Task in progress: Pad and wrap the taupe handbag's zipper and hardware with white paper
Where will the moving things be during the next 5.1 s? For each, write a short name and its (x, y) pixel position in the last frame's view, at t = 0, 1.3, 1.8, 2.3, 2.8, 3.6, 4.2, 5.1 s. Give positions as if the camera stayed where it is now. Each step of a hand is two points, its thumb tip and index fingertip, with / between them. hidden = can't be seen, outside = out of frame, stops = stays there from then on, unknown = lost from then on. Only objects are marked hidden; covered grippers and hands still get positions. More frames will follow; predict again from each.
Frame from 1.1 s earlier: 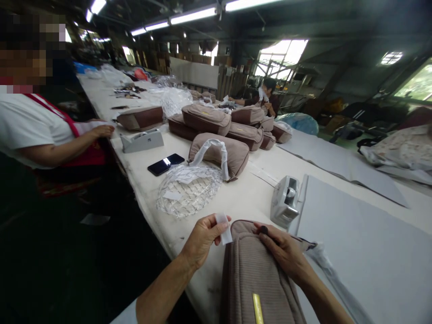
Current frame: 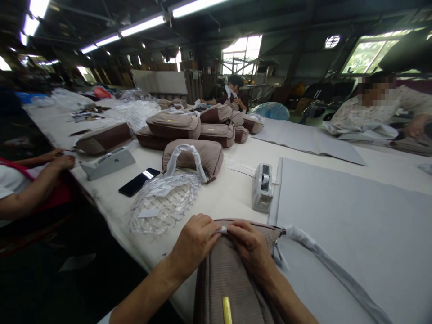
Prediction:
taupe handbag with gold plate: (233, 279) (232, 280) (232, 277) (229, 275) (228, 275) (229, 275) (229, 276) (233, 250)
small white paper strip: (223, 229) (230, 229) (224, 224) (220, 221) (218, 222) (219, 227) (218, 230) (217, 230)
left hand: (218, 232)/(221, 232) (232, 223)/(232, 228) (222, 219)/(218, 227) (221, 217)/(216, 224) (218, 222)/(217, 225) (218, 228)/(218, 230) (215, 224)/(218, 221) (219, 229)/(216, 238)
right hand: (232, 235)/(223, 230) (234, 227)/(229, 228) (230, 222)/(231, 226) (227, 223)/(229, 225) (223, 223)/(224, 226) (227, 221)/(221, 222) (223, 230)/(226, 237) (269, 186)/(270, 192)

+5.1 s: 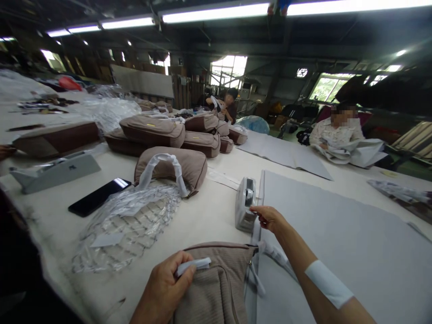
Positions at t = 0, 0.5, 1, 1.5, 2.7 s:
taupe handbag with gold plate: (213, 293) (212, 296) (208, 318) (204, 321) outside
small white paper strip: (194, 265) (197, 263) (208, 265) (203, 264) (196, 279)
piece of clear tape: hidden (249, 222) (231, 240) (205, 263) (197, 279)
left hand: (197, 264)/(192, 276) (197, 260)/(194, 271) (199, 271)/(206, 272) (201, 276)/(204, 275) (194, 279)/(182, 288)
right hand: (253, 203)/(254, 209) (249, 218)/(257, 226) (233, 241)/(239, 245) (204, 269)/(212, 273) (195, 285)/(200, 272)

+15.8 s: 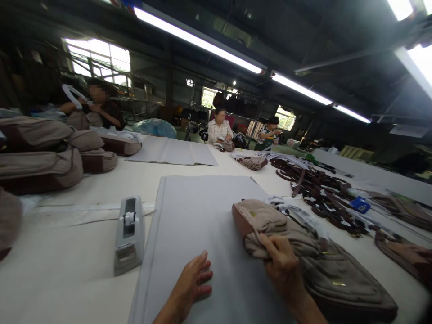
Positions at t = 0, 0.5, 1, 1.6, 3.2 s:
taupe handbag with open zipper: (265, 229) outside outside outside outside
coiled dark brown strap: hidden (267, 261) (267, 261) (166, 281) hidden
left hand: (203, 250)/(205, 256) outside/(161, 313) unknown

